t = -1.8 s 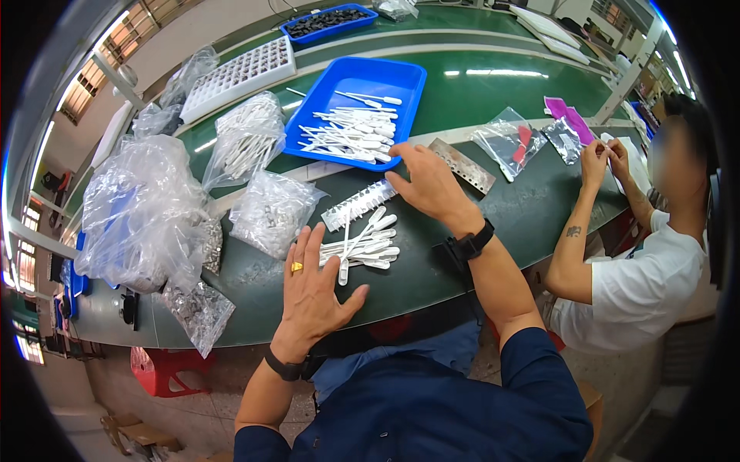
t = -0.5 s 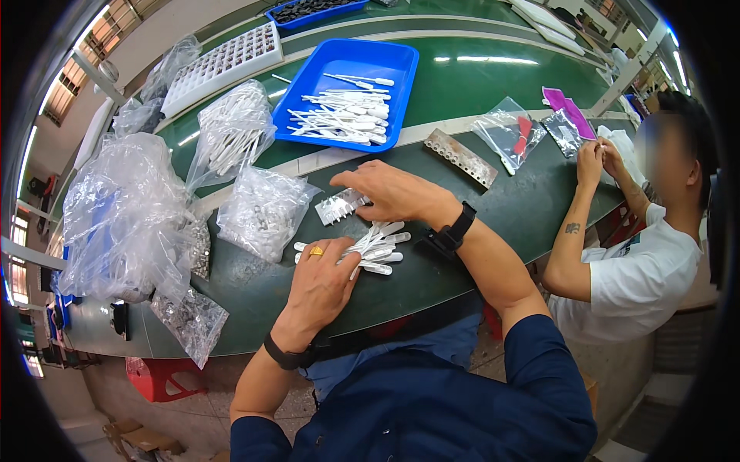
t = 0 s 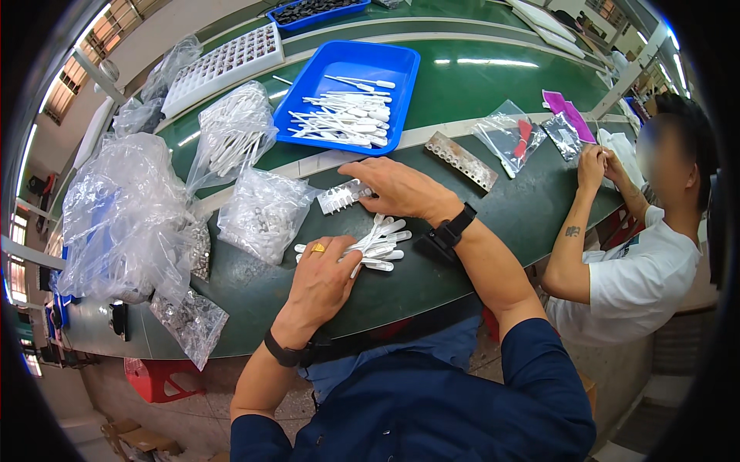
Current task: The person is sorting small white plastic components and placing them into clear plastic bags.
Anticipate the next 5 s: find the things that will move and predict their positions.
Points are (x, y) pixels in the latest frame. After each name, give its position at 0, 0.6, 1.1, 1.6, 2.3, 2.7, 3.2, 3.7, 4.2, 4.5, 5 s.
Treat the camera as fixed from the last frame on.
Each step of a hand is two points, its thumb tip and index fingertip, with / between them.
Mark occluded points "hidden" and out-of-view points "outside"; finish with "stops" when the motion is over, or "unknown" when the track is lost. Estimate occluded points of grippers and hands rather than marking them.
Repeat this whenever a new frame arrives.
white plastic stick: hidden (359, 234) (341, 229) (304, 206) (338, 178) (331, 170) (317, 171) (292, 182) (304, 178) (290, 193) (305, 179)
left hand: (358, 268)/(354, 260) (357, 253)/(352, 246) (337, 235)/(338, 231) (301, 197)/(296, 188) (340, 220)/(326, 206) (321, 211)/(310, 199) (313, 211)/(302, 200) (316, 211)/(300, 203) (319, 210)/(298, 198) (314, 211)/(297, 198) (320, 211)/(304, 197)
right hand: (366, 200)/(346, 174) (360, 193)/(363, 190) (364, 189)/(365, 186) (328, 235)/(328, 232) (340, 190)/(336, 187) (347, 191)/(345, 184) (346, 195)/(336, 188) (348, 193)/(338, 190) (349, 192)/(342, 190) (347, 194)/(341, 193) (340, 207)/(334, 204)

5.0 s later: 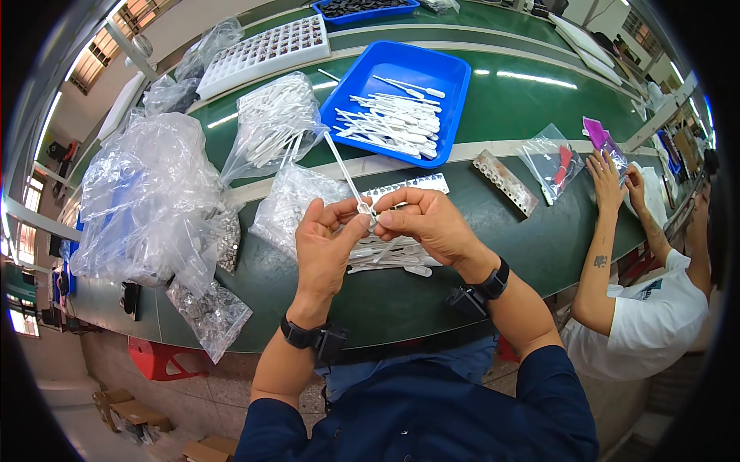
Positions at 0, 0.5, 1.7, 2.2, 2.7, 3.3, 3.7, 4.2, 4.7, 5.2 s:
white plastic stick: (351, 182) (344, 190) (342, 194) (346, 202) (345, 206) (347, 210) (348, 212) (352, 206) stops
left hand: (364, 217)/(348, 201) (366, 222)/(358, 208) (367, 223)/(360, 206) (370, 222)/(369, 212) (360, 213)/(369, 214) (363, 216)/(369, 211) (365, 218)/(371, 212) (369, 219)/(362, 208) stops

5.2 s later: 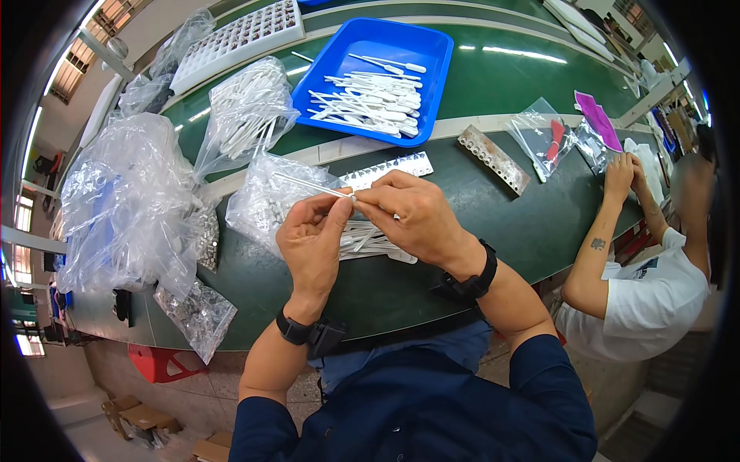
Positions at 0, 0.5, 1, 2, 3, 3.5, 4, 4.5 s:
white plastic stick: (325, 188) (328, 178) (343, 172) (345, 167) (334, 168) (334, 176) stops

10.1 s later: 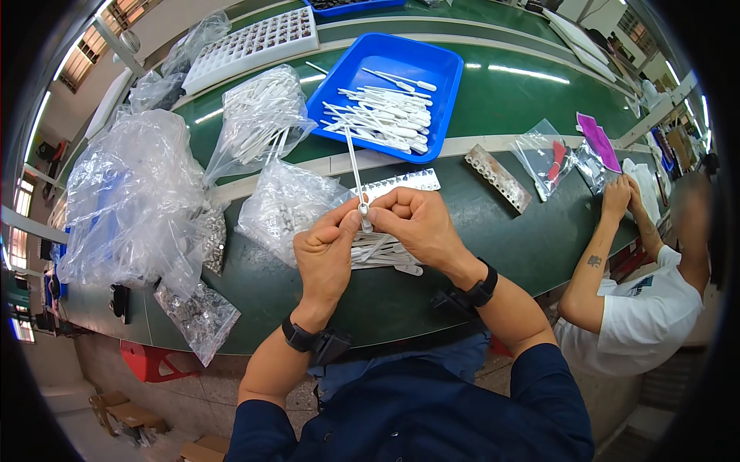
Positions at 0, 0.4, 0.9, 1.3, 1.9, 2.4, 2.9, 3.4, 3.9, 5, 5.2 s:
white plastic stick: (357, 178) (360, 180) (346, 180) (343, 182) (346, 183) (342, 181) (335, 203) (336, 209) (336, 208) stops
left hand: (357, 216)/(359, 203) (357, 215)/(363, 211) (356, 214)/(358, 203) (356, 214)/(358, 204) (356, 214)/(357, 202) (358, 213)/(358, 198) (357, 220)/(356, 219) (355, 218)/(355, 221) (357, 220)/(354, 211) stops

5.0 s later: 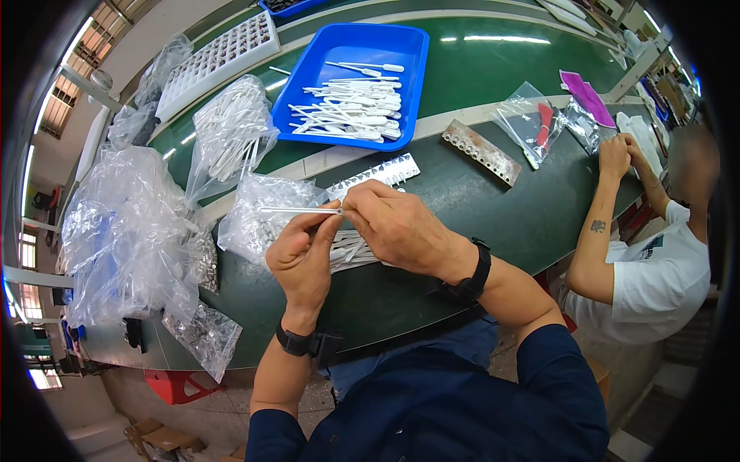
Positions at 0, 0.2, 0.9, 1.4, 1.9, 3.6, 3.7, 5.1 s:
white plastic stick: (312, 210) (309, 207) (309, 201) (309, 202) (309, 190) (309, 212) stops

